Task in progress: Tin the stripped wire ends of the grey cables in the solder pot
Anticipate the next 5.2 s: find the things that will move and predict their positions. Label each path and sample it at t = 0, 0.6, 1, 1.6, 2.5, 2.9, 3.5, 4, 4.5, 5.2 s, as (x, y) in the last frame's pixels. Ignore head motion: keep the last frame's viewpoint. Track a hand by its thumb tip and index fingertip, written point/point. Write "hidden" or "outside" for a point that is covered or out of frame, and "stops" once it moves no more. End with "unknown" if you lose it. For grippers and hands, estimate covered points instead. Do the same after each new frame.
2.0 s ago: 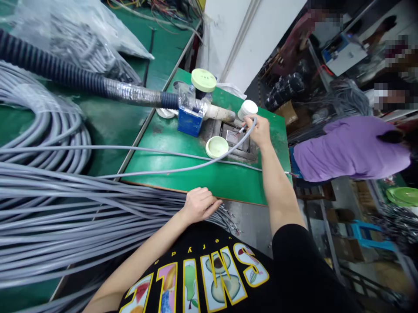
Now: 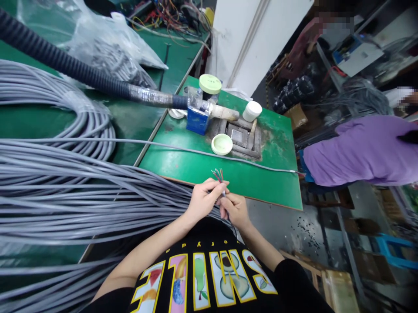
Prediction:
grey cable with stripped end: (224, 193) (221, 194) (219, 195) (218, 196) (222, 207) (221, 207) (221, 208) (222, 207) (226, 203) (221, 203)
left hand: (224, 185)/(228, 190) (223, 183)/(226, 190) (221, 183)/(225, 192) (218, 183)/(223, 192) (221, 186)/(224, 199) (221, 184)/(217, 189) (219, 184)/(216, 187) (219, 183)/(217, 185) (221, 189)/(222, 186) (213, 180)/(216, 179)
right hand: (221, 197)/(218, 208) (218, 199)/(215, 209) (216, 200)/(214, 211) (216, 202)/(213, 212) (223, 199)/(218, 220) (220, 198)/(214, 208) (221, 197)/(213, 205) (222, 195)/(214, 205) (224, 189)/(220, 204) (220, 192)/(217, 207)

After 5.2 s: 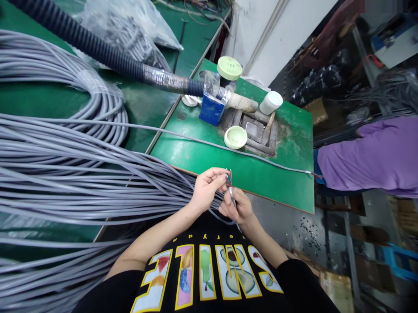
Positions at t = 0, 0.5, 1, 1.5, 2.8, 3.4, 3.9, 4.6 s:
grey cable with stripped end: (233, 199) (231, 205) (232, 207) (232, 208) (238, 210) (242, 185) (244, 187) (244, 178)
left hand: (226, 175)/(229, 174) (226, 174)/(226, 173) (227, 174)/(226, 173) (227, 175)/(227, 174) (234, 186)/(234, 185) (229, 182)/(228, 183) (231, 181)/(228, 182) (228, 179)/(227, 180)
right hand: (232, 188)/(227, 203) (230, 191)/(222, 201) (228, 191)/(222, 201) (228, 192)/(221, 201) (234, 182)/(236, 197) (231, 185)/(232, 181) stops

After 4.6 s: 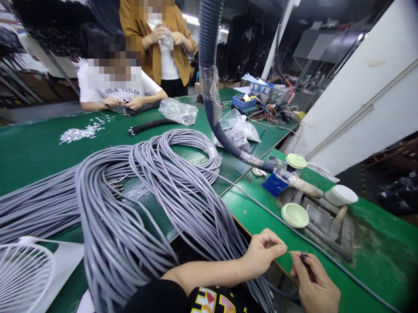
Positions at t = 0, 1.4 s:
grey cable with stripped end: (305, 260) (320, 269)
left hand: (288, 249)/(285, 252) (272, 232)/(274, 232)
right hand: (291, 257)/(291, 259) (313, 210)/(311, 211)

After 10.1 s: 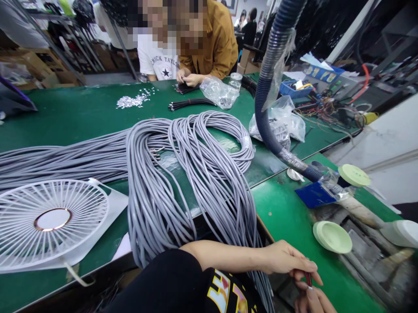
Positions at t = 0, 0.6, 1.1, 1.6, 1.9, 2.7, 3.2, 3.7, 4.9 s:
grey cable with stripped end: (310, 287) (314, 290) (320, 279) (316, 277) (313, 274) (308, 269) (305, 264) (307, 261) (306, 293)
left hand: (322, 267)/(325, 283) (300, 228)/(303, 242) (313, 258)/(309, 257) (319, 270)/(313, 268) (315, 268)/(311, 267) (308, 261)/(310, 262) (310, 258)/(305, 258) (309, 253)/(303, 256) (302, 260)/(304, 260)

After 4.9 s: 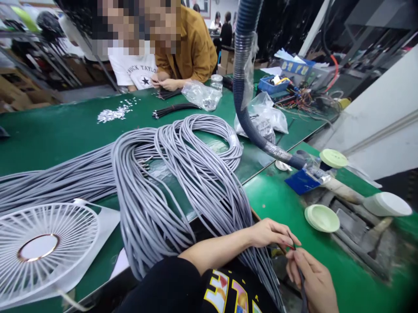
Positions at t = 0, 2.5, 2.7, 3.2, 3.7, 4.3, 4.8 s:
grey cable with stripped end: (301, 274) (326, 265) (326, 265) (328, 267) (324, 266) (328, 265) (346, 267)
left hand: (293, 245)/(296, 245) (307, 258)/(300, 252) (308, 256)/(300, 251) (309, 258)/(299, 255) (309, 254)/(301, 254) (308, 259)/(305, 258) (296, 234)/(292, 240)
right hand: (294, 251)/(288, 257) (311, 255)/(308, 258) (311, 255)/(308, 260) (311, 254)/(309, 255) (309, 257)/(307, 256) (312, 253)/(309, 255) (329, 252)/(326, 257)

